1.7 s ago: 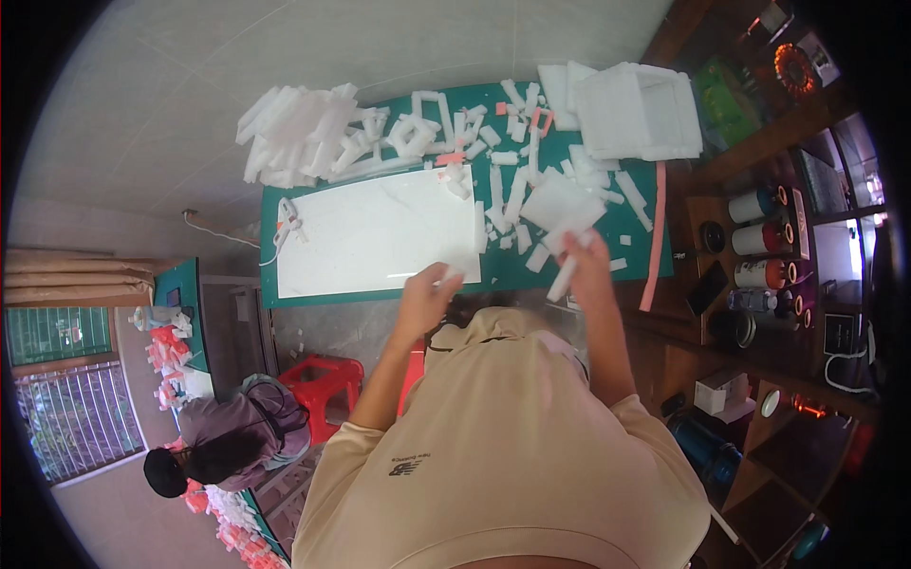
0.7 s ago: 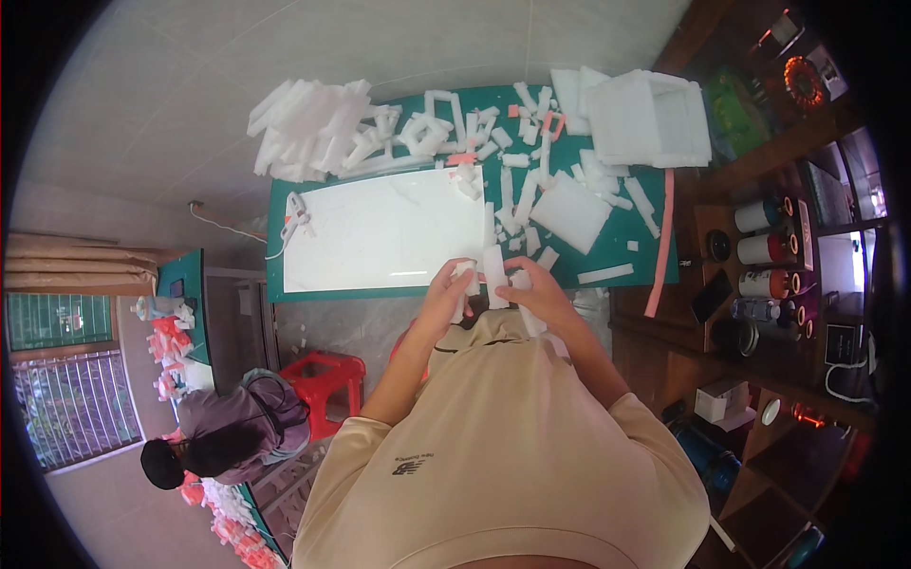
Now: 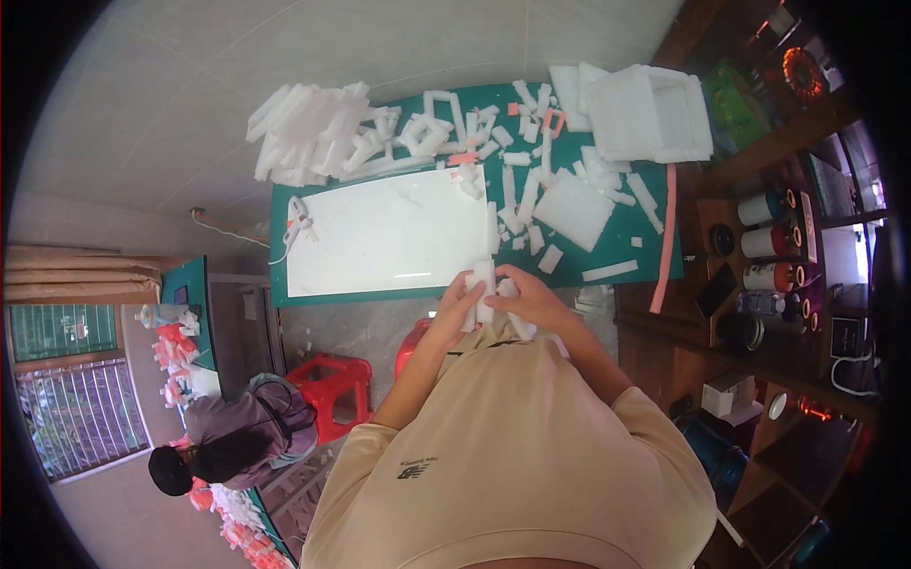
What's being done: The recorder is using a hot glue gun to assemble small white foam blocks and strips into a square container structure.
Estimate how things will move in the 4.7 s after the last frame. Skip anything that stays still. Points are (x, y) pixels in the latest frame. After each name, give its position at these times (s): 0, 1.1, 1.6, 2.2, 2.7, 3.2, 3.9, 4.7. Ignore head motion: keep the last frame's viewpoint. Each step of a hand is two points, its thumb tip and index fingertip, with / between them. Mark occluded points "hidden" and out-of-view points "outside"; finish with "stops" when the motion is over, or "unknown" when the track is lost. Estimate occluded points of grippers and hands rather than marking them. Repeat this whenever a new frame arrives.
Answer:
bunch of white foam strips: (485, 290) (499, 293) (495, 265) (505, 252) (519, 194) (535, 191) (530, 205) (581, 190)
small white foam blocks: (470, 289) (467, 285) (440, 285) (415, 264) (388, 231) (394, 224) (410, 226) (406, 225)
left hand: (477, 280)/(484, 275) (486, 291)/(479, 283) (454, 284)/(451, 279) (426, 265)/(426, 259) (396, 234)/(399, 232) (402, 227)/(404, 227) (416, 230)/(408, 218) (463, 225)/(457, 225)
right hand: (489, 300)/(493, 281) (496, 294)/(495, 251) (492, 266)/(493, 239) (500, 246)/(512, 234) (512, 201)/(530, 184) (510, 214)/(533, 181) (530, 205)/(539, 184) (586, 190)/(575, 179)

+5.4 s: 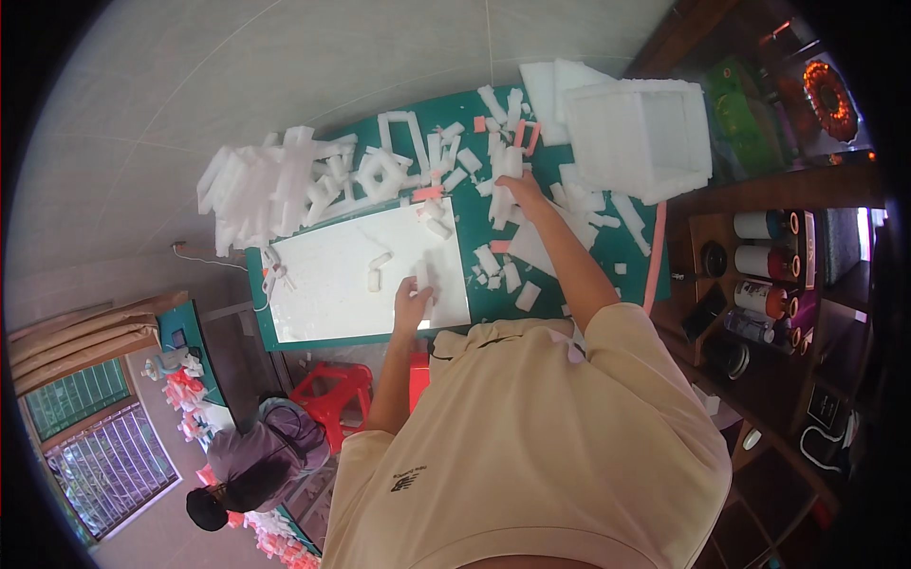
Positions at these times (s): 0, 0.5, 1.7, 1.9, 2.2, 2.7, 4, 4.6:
bunch of white foam strips: (505, 182) (470, 248) (419, 268) (420, 265) (421, 265) (426, 257) (451, 270) (453, 276)
long white foam strip: (590, 302) (590, 302) (590, 302) (590, 302) (590, 302) (584, 294) (460, 294) (463, 288)
left hand: (431, 288)/(423, 280) (450, 249)/(464, 237) (436, 283)/(398, 264) (438, 280)/(393, 257) (441, 283)/(392, 256) (444, 284)/(398, 251) (458, 285)/(439, 256) (461, 287)/(445, 257)
right hand: (497, 180)/(505, 173) (465, 258)/(469, 233) (589, 240)/(590, 236) (636, 252)/(638, 247) (621, 280)/(628, 268) (593, 305)/(600, 294) (468, 304)/(472, 297) (481, 302)/(479, 292)

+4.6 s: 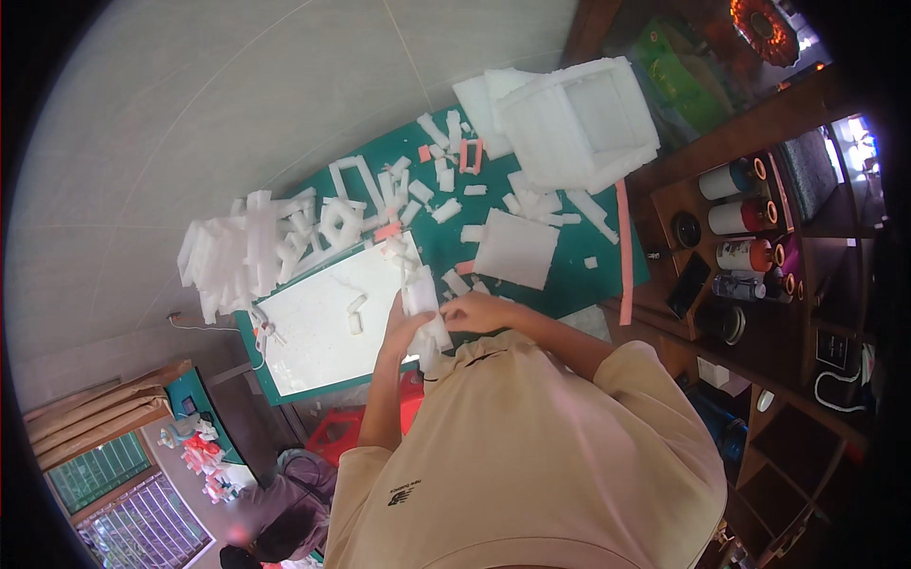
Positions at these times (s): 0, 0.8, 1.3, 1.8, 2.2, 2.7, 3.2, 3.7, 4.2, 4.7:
white foam box: (578, 125) (564, 119) (431, 307) (436, 311) stops
square white foam sheet: (501, 85) (501, 85) (501, 85) (501, 85) (501, 85) (524, 89) (530, 96) (516, 81) (505, 91) (507, 82)
square white foam sheet: (477, 112) (477, 112) (477, 112) (477, 112) (477, 112) (477, 112) (477, 112) (477, 112) (495, 117) (492, 119)
bunch of white foam strips: (423, 306) (388, 321) hidden hidden hidden hidden hidden hidden hidden hidden
left hand: (432, 315)/(414, 289) (398, 333)/(376, 313) (379, 324)/(360, 307) (379, 325)/(366, 311) (376, 328)/(366, 317) (384, 324)/(377, 312) stops
right hand: (453, 326)/(451, 316) (560, 183)/(568, 165) (508, 317)/(498, 298) (530, 147)/(525, 145) (482, 142)/(478, 129) (511, 140)/(527, 125) (563, 130)/(569, 132) (499, 146)/(502, 156) (540, 130)/(558, 123) (525, 139)/(538, 134)

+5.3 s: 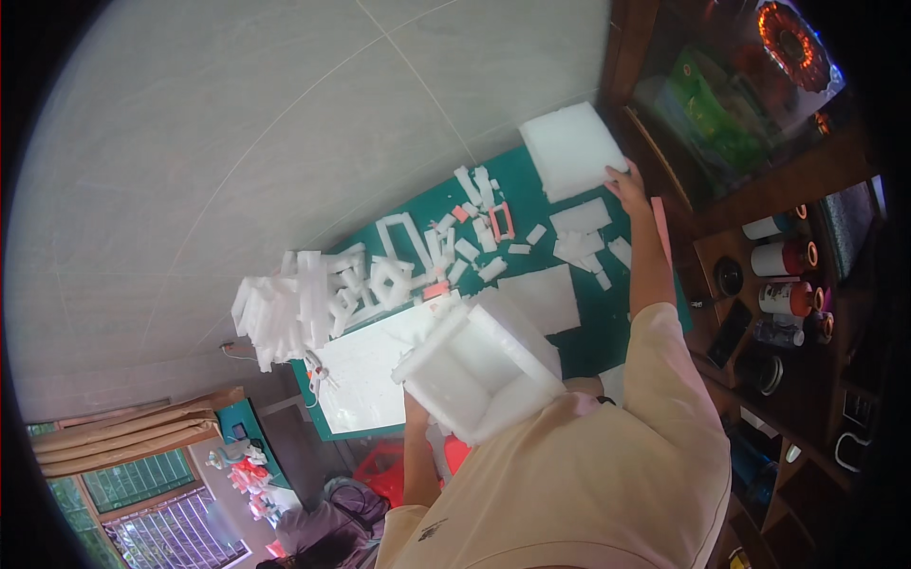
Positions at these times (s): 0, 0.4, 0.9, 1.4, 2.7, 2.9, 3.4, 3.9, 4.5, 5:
white foam box: (481, 366) (477, 367) (474, 365) (494, 319) (593, 122) (587, 104) (615, 122) (602, 100) (594, 104) (594, 105)
square white foam sheet: (542, 297) (542, 297) (543, 298) (599, 157) (591, 187) stops
square white foam sheet: (574, 149) (601, 155) (601, 155) (601, 155) hidden hidden hidden hidden hidden hidden
bunch of white foam strips: hidden hidden hidden (444, 392) (437, 383) (438, 377) (434, 382) (433, 380) (433, 382) (433, 362)
left hand: (434, 383)/(424, 368) (433, 383)/(425, 369) (437, 380)/(428, 364) (441, 373)/(425, 357) (442, 378)/(423, 361) (442, 377)/(424, 361) (442, 377)/(424, 361) (444, 376)/(428, 360) (446, 378)/(429, 362) (459, 367)/(421, 352)
right hand: (604, 170)/(619, 159) (594, 217)/(602, 208) (557, 284)/(568, 261) (639, 164)/(637, 163) (666, 114)/(671, 98) (653, 97)/(666, 79) (602, 204)/(596, 159) (605, 133)/(602, 124) (601, 152)/(598, 120) (556, 327)/(549, 309)

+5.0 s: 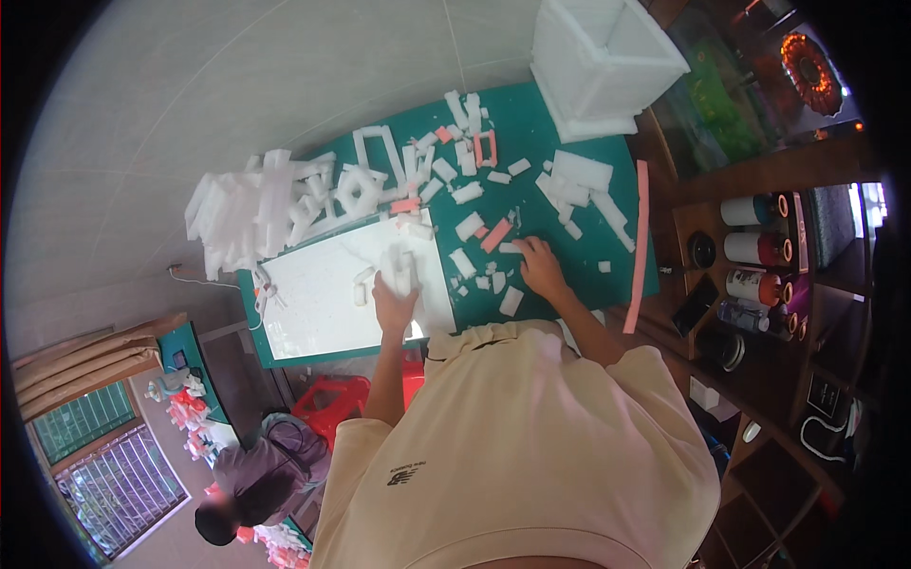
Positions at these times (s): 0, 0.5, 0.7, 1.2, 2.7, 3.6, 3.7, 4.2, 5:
bunch of white foam strips: (399, 273) (398, 288) stops
notched white foam strip: (613, 219) (613, 219) (613, 219) (613, 219) (613, 219) (613, 219) (606, 213) (636, 48) (606, 38)
rectangular white foam slab: (582, 171) (582, 171) (582, 171) (582, 171) (497, 241) hidden hidden hidden hidden
left hand: (418, 292)/(379, 272) (414, 289)/(363, 269) (413, 291)/(365, 271) (409, 299)/(375, 272) (474, 267)/(459, 238) (448, 295)/(450, 288) (449, 296)/(451, 289) (456, 289)/(457, 283) (458, 283)/(458, 277)
right hand: (525, 263)/(521, 244) (519, 290)/(521, 271) (512, 305)/(518, 284) (511, 299)/(513, 275) (521, 274)/(522, 243) (620, 195)/(634, 181) (609, 229)/(621, 214) (658, 57)/(654, 54) (628, 263)/(640, 252)

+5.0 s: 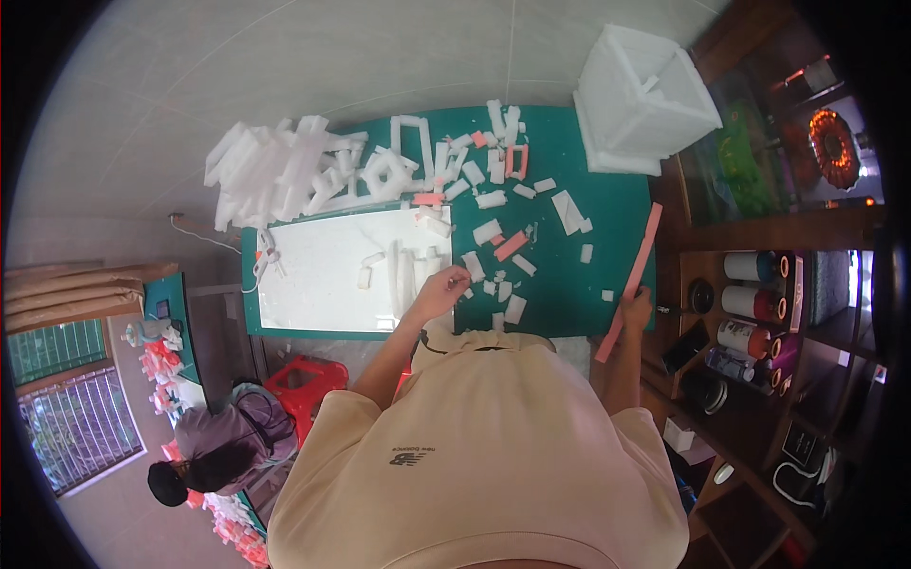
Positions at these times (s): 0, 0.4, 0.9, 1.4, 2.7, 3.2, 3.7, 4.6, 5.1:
long pink foam strip: (631, 284) (694, 200) (738, 73) (674, 74) stops
thin folded white sheet: (568, 212) (568, 212) (568, 212) (568, 212) (556, 208) (506, 283) (492, 272) (495, 276) (533, 285)
left hand: (467, 284)/(467, 278) (440, 247)/(441, 239) (454, 291)/(455, 282) (461, 288)/(464, 280) (462, 296)/(465, 285) (499, 280)/(502, 259) (476, 278)/(480, 243) (484, 298)/(505, 260) (429, 281)/(431, 256)
right hand: (629, 296)/(642, 289) (676, 245)/(681, 238) (695, 73)/(712, 77) (649, 228)/(657, 223) (564, 215)/(564, 208) (519, 284)/(512, 277) (529, 255)/(510, 231) (534, 247)/(508, 231) (584, 246)/(541, 228)

